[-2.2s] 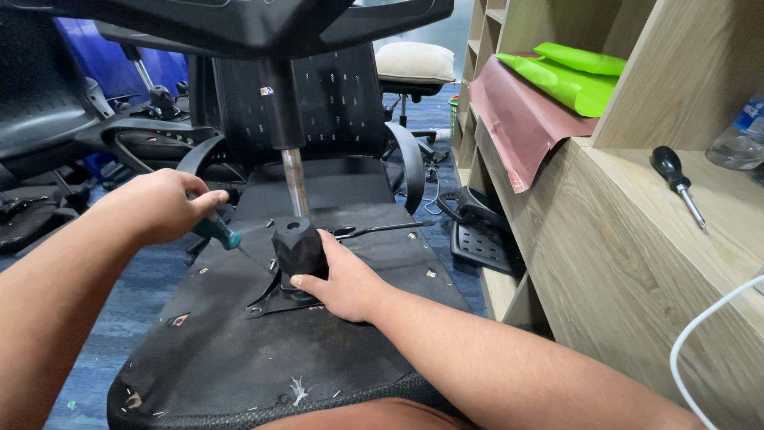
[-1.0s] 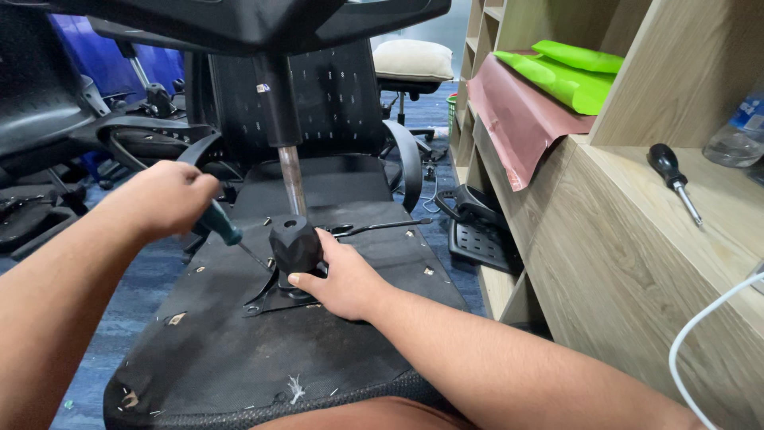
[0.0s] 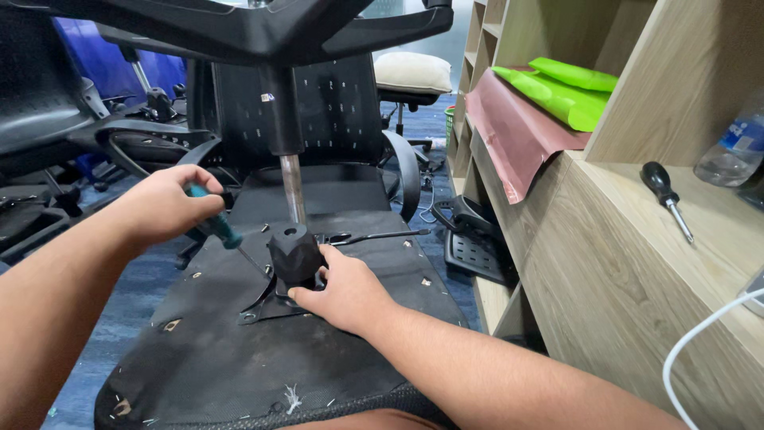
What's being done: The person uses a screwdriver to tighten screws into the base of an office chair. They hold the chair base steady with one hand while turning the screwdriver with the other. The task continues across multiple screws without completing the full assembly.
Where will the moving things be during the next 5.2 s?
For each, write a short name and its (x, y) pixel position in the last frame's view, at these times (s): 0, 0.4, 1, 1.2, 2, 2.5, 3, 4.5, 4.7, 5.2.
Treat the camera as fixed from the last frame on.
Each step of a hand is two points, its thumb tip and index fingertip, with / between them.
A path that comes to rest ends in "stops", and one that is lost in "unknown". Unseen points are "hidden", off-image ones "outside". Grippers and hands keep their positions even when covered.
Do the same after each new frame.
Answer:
teal and grey screwdriver: (223, 232) (220, 232) (229, 233) (223, 236) (223, 233) (227, 233) (219, 234) (251, 222) (255, 220) (276, 178)
left hand: (223, 206)/(219, 198) (214, 200)/(209, 199) (222, 196)/(213, 203) (220, 196)/(210, 199) (219, 190)/(206, 209) (228, 190)/(208, 193) (220, 184)/(199, 199) (252, 194)/(253, 177) (265, 186)/(250, 180) (299, 179)/(273, 144)
right hand: (294, 298)/(312, 251) (299, 295)/(313, 252) (302, 289)/(311, 256) (304, 291)/(312, 256) (316, 282)/(314, 253) stops

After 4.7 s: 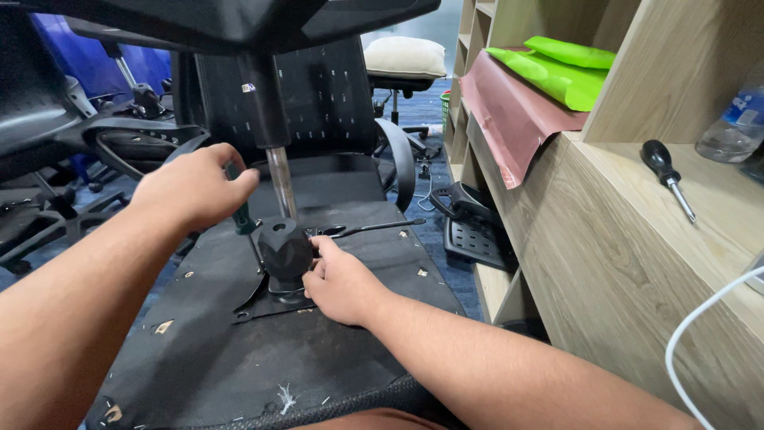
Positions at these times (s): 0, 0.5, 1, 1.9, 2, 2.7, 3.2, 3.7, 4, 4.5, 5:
teal and grey screwdriver: (241, 215) (257, 171) (371, 191) (381, 208) (384, 209) (383, 211) (381, 212) (373, 219) (382, 225) (376, 230) (377, 231)
left hand: (249, 180)/(234, 174) (281, 172)/(252, 136) (355, 221)/(356, 182) (381, 291)/(366, 291) (373, 360)/(342, 370) (345, 383)/(326, 376) (327, 388)/(325, 377) (364, 265)/(345, 207) (351, 278)/(359, 231) (361, 261)/(355, 258) (347, 269)/(355, 255)
right hand: (305, 275)/(304, 248) (302, 276)/(307, 238) (321, 229)/(361, 194) (360, 211)/(393, 194) (363, 211)/(389, 198) (359, 213)/(382, 205) (358, 219)/(408, 184) (376, 200)/(407, 177) (401, 200)/(419, 176) (389, 205)/(408, 179) (398, 202)/(407, 178)

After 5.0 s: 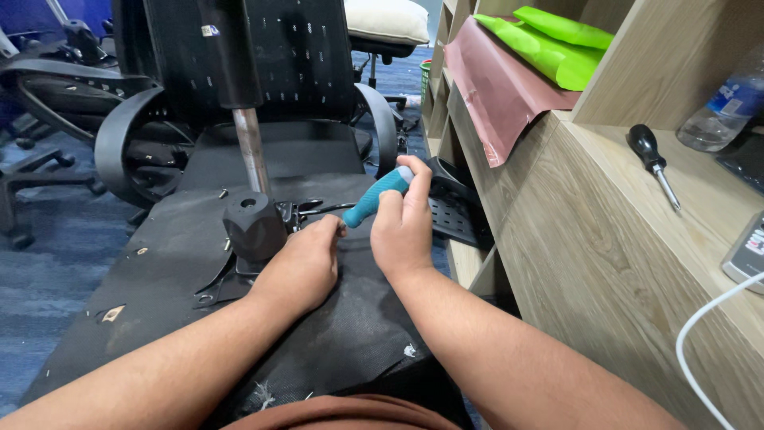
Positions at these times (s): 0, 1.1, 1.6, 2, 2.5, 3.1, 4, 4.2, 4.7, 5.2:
right hand: (390, 176)/(400, 150) (393, 184)/(410, 161) (399, 184)/(409, 154) (395, 186)/(406, 156) (399, 184)/(405, 159) (383, 181)/(409, 172) (400, 192)/(413, 166) (378, 190)/(410, 172) (377, 189)/(412, 165) (391, 193)/(410, 161)

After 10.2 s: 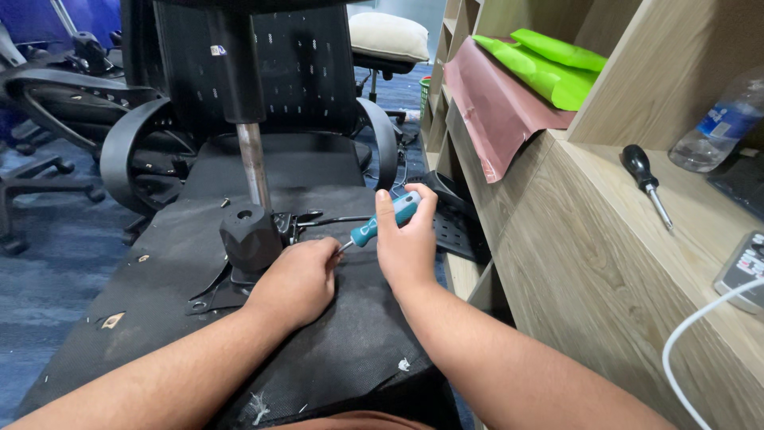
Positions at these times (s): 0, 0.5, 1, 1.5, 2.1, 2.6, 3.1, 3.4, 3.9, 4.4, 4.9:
right hand: (381, 199)/(405, 188) (397, 213)/(406, 193) (393, 200)/(405, 197) (389, 199)/(406, 190) (393, 204)/(403, 200) (391, 195)/(409, 184) (392, 212)/(404, 183) (379, 193)/(406, 177) (393, 203)/(410, 179) (392, 214)/(404, 182) (397, 206)/(402, 195)

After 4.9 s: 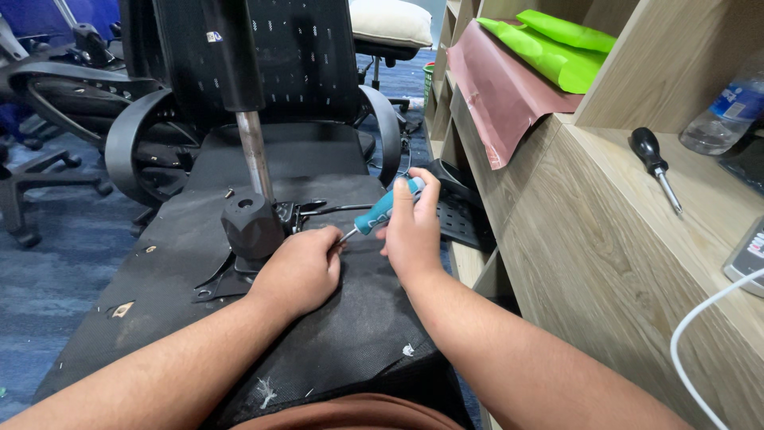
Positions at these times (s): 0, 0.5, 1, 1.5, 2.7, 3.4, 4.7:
right hand: (402, 193)/(406, 183) (391, 182)/(410, 179) (398, 188)/(413, 178) (399, 204)/(408, 171) (405, 193)/(416, 166) (388, 194)/(413, 179) (403, 196)/(408, 174)

